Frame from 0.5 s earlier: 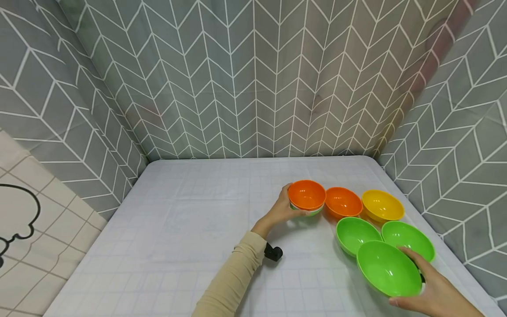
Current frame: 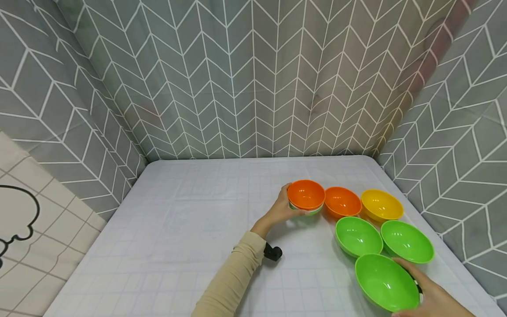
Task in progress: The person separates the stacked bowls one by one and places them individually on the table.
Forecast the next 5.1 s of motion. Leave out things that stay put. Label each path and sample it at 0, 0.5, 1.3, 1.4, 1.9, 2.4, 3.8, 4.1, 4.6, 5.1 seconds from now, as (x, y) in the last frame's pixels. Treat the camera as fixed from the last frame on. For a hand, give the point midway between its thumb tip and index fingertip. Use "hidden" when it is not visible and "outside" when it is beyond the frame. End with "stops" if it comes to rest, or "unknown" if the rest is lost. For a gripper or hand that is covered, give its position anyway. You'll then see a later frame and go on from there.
right hand: (393, 284) (395, 289) (394, 288) (397, 287) (398, 263) (365, 222) (311, 195) (305, 198) stops

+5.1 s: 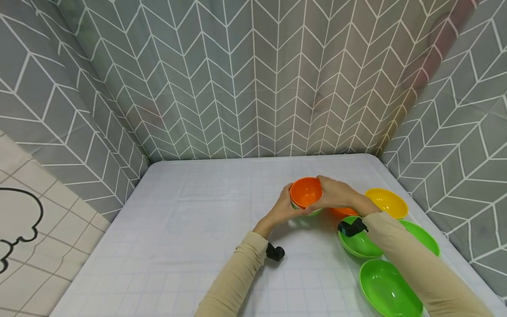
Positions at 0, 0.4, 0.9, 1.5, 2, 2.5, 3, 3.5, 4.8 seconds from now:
orange plastic bowl: (307, 193) (309, 192) (321, 197) (343, 207) (365, 218) (396, 235) (421, 253) (443, 275) hidden
right hand: (308, 198) (311, 197) (322, 202) (342, 210) (364, 221) (397, 239) (422, 256) (452, 276) unknown

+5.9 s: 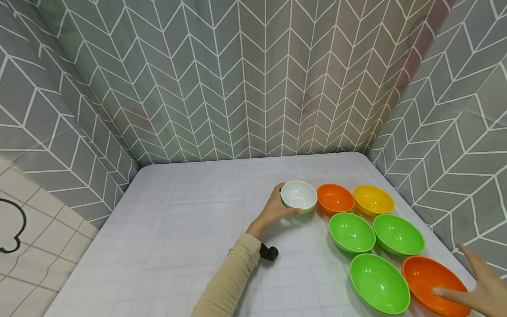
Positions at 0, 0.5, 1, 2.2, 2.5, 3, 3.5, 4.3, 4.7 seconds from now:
white plastic bowl: (299, 195) (299, 195) (299, 195) (294, 195) (295, 195) (298, 187) (305, 197) (310, 230) (309, 241)
right hand: (449, 264) (400, 217) (343, 186) (297, 202) (299, 202) (302, 193) (308, 200) (314, 234) (314, 245)

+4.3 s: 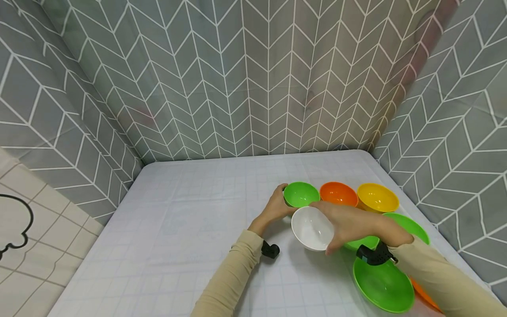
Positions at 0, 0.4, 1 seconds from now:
white plastic bowl: (313, 228) (312, 240) (313, 240)
right hand: (317, 233) (317, 244) (318, 244)

